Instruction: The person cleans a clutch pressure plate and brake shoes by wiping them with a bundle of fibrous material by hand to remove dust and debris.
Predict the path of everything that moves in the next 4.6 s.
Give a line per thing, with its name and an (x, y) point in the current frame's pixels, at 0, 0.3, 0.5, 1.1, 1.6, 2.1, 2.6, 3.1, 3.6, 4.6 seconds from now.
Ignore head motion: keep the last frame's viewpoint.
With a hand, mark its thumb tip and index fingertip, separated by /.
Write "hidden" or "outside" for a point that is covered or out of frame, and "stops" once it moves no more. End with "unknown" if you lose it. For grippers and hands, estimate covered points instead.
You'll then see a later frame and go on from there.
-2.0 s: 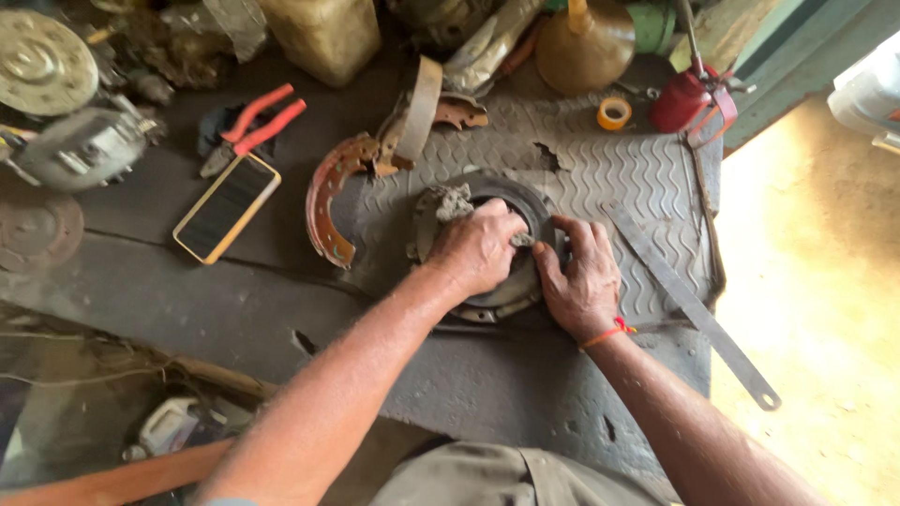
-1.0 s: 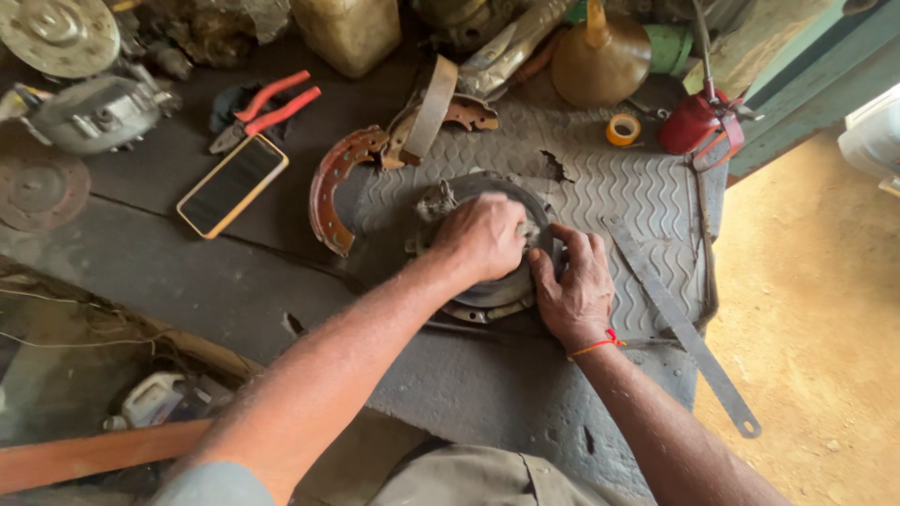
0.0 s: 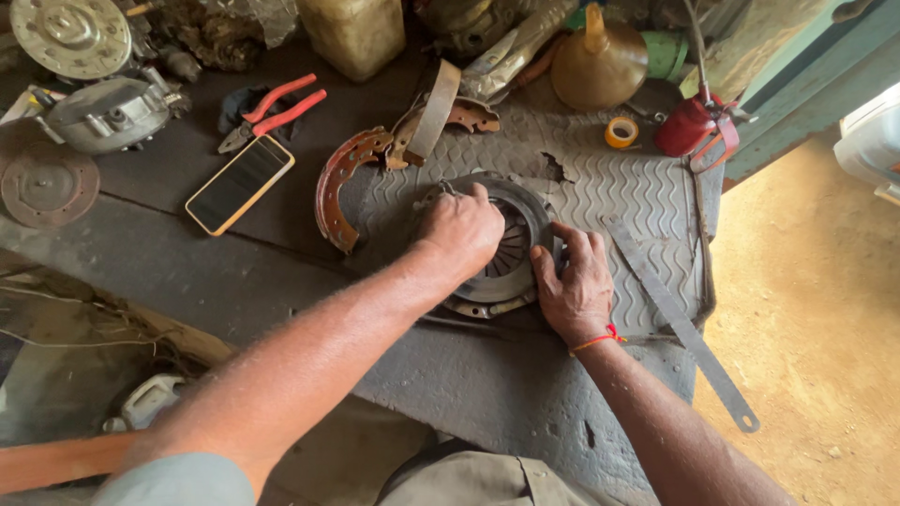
grey fibrous cotton waste bundle: (442, 197) (437, 205) (497, 248) (444, 197) (447, 188) (442, 267) (531, 199) (616, 227) (593, 223) (502, 282)
left hand: (472, 220)/(468, 208) (481, 250)/(480, 243) (490, 230)/(485, 234) (444, 198)/(430, 178) (451, 190)/(441, 186) (439, 274)/(440, 265) (537, 203)/(534, 200) (624, 204)/(636, 208) (451, 325)/(409, 206) (454, 321)/(411, 208)
right hand: (535, 250)/(555, 226) (538, 252)/(557, 227) (538, 251)/(558, 227) (540, 252)/(558, 230) (540, 256)/(558, 231) (541, 258)/(560, 233) (537, 262)/(556, 235) (634, 255)/(627, 223) (583, 227)/(595, 199) (510, 300)/(492, 287)

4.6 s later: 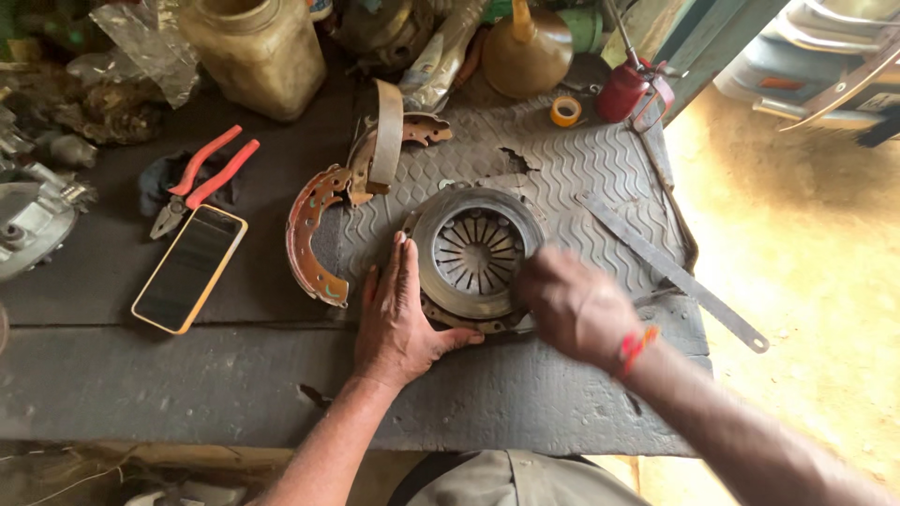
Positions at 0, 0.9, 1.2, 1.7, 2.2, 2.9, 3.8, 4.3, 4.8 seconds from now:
grey fibrous cotton waste bundle: (523, 285) (509, 256) (466, 295) (448, 279) (461, 264) (458, 254) (477, 262) (570, 192) (456, 235)
round metal clutch pressure plate: (475, 256) (475, 252) (481, 250) (481, 252) (481, 252) (480, 258) (483, 256) (479, 239) (487, 233)
left hand: (480, 337)/(404, 235) (483, 339)/(396, 234) (483, 333)/(402, 235) (481, 334)/(402, 237) (483, 343)/(400, 239) (484, 345)/(401, 240) (482, 343)/(401, 239) (466, 317)/(400, 206) (483, 325)/(411, 220)
right hand: (537, 300)/(514, 293) (501, 267)/(501, 241) (475, 311)/(459, 302) (459, 276)/(450, 271) (478, 280)/(455, 273) (478, 266)/(454, 253) (474, 254)/(472, 247) (585, 157)/(562, 157) (462, 251)/(451, 240)

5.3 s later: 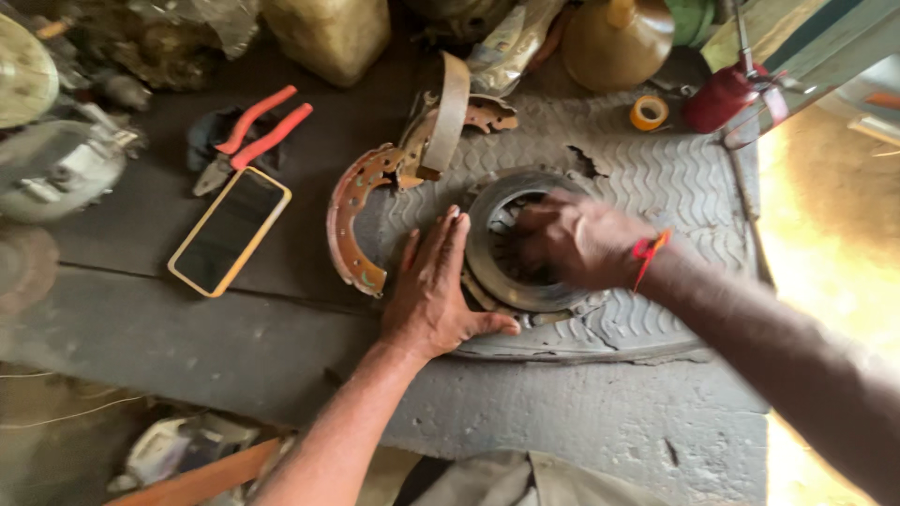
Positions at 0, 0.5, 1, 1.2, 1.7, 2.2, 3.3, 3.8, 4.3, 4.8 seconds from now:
grey fibrous cotton waste bundle: (525, 246) (554, 176) (651, 273) (642, 283) (482, 255) (629, 209) (524, 240) (591, 180) (629, 252) (527, 208)
round metal clutch pressure plate: (534, 243) (536, 246) (550, 276) (550, 276) (559, 270) (545, 250) (541, 251) (548, 245) (545, 227) (550, 222)
left hand: (512, 331)/(454, 207) (516, 333)/(447, 218) (472, 291)/(458, 202) (508, 319)/(445, 232) (526, 359)/(464, 248) (485, 304)/(473, 201) (506, 325)/(459, 224) (524, 327)/(456, 265) (478, 240)/(463, 185) (512, 277)/(472, 192)
right hand: (546, 262)/(517, 261) (571, 173)/(555, 158) (677, 256)/(669, 239) (679, 265)/(670, 240) (502, 218)/(485, 198) (623, 220)/(620, 198) (548, 245)/(539, 234) (583, 188)/(599, 164) (632, 265)/(632, 252) (533, 209)/(522, 191)

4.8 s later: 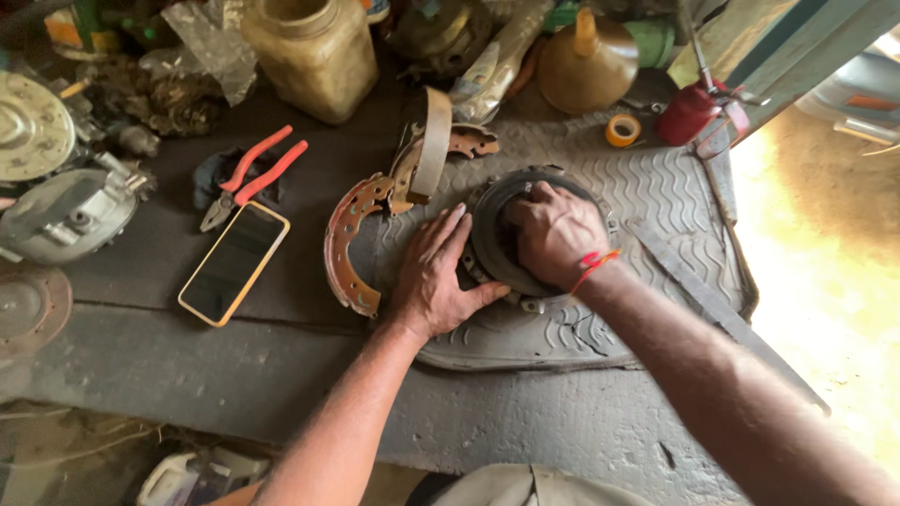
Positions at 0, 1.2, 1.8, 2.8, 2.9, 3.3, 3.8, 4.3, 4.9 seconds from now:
grey fibrous cotton waste bundle: (516, 225) (565, 168) (638, 271) (531, 264) (526, 264) (589, 186) (660, 143) (596, 217) (728, 302)
round metal clutch pressure plate: (537, 236) (534, 238) (532, 272) (539, 269) (537, 277) (538, 273) (540, 275) (550, 278) (553, 284)
left hand: (505, 290)/(464, 213) (512, 294)/(462, 211) (466, 304)/(461, 223) (514, 339)/(464, 239) (515, 337)/(465, 239) (511, 336)/(458, 240) (511, 340)/(452, 244) (549, 361)/(468, 289) (513, 352)/(450, 262)
right hand: (521, 225)/(511, 209) (564, 175)/(576, 154) (648, 279)/(650, 261) (546, 279)/(529, 269) (546, 264)/(535, 253) (586, 181)/(569, 177) (676, 132)/(671, 104) (591, 225)/(603, 221) (734, 298)/(713, 264)

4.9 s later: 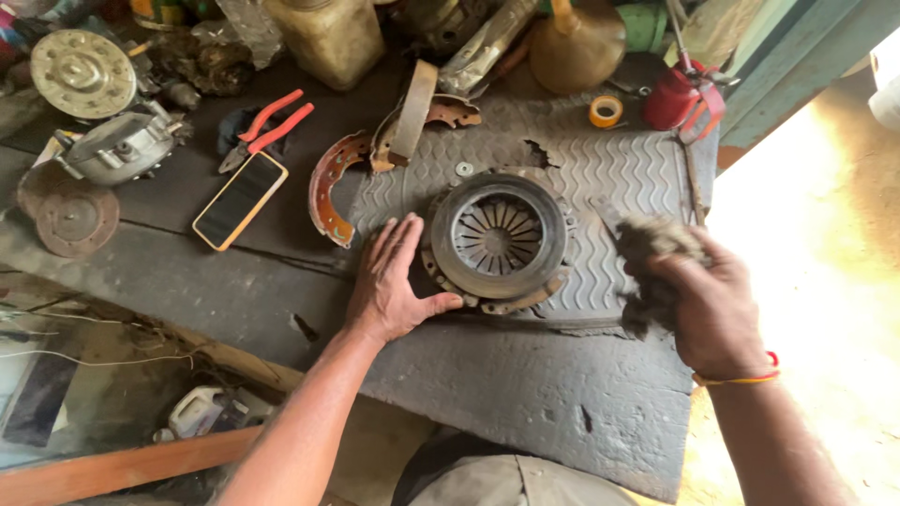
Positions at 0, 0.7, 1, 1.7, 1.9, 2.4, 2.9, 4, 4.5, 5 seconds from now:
grey fibrous cotton waste bundle: (652, 267) (492, 235) (507, 232) (617, 149) (526, 226) (630, 255) (632, 300) (510, 251) (544, 230) (676, 248)
left hand: (461, 302)/(416, 217) (464, 310)/(425, 220) (461, 306)/(424, 222) (461, 310)/(426, 232) (465, 314)/(425, 236) (478, 322)/(423, 254) (429, 274)/(429, 188) (462, 310)/(425, 210) stops
right hand: (656, 262)/(643, 229) (478, 237)/(460, 229) (472, 232)/(461, 219) (607, 113)/(593, 94) (522, 191)/(507, 176) (605, 227)/(611, 213) (608, 289)/(601, 263) (498, 252)/(489, 244) (504, 222)/(504, 205) (664, 211)/(651, 194)

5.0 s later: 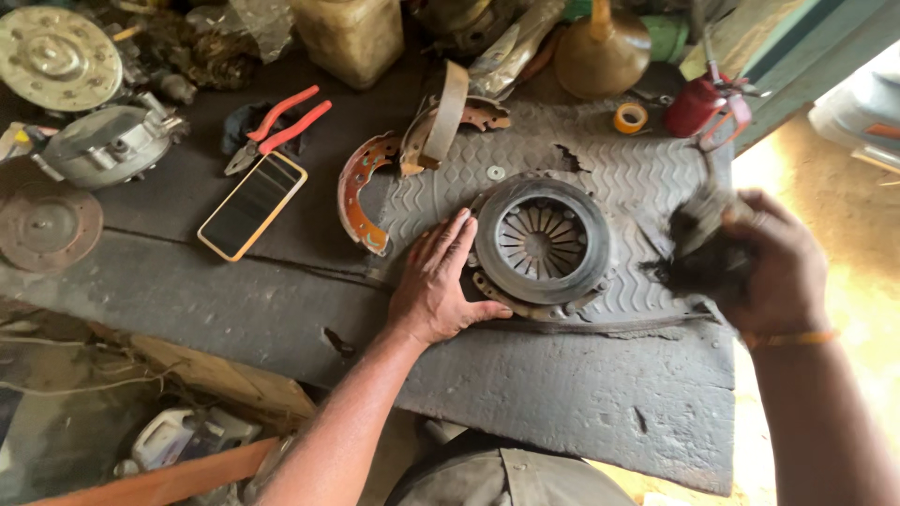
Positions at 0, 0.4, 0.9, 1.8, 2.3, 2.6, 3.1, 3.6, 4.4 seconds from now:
grey fibrous cotton waste bundle: (706, 250) (617, 304) (564, 278) (408, 222) stops
flat steel hacksaw blade: (658, 239) (658, 239) (658, 239) (752, 391) (762, 318) (770, 292) (729, 233) (778, 255) (763, 239)
left hand: (510, 315)/(467, 214) (515, 328)/(472, 225) (584, 360)/(553, 257) (522, 276)/(491, 186) (525, 283)/(488, 185) (528, 282)/(489, 182) (527, 283)/(491, 183) (525, 278)/(485, 178) (519, 278)/(482, 179)
right hand: (724, 216)/(705, 200) (615, 354)/(624, 298) (634, 308)/(611, 260) (616, 281)/(616, 250) (604, 237)/(593, 222) (600, 225)/(587, 215) (579, 198)/(564, 182) (610, 218)/(586, 207) (596, 214)/(581, 207)

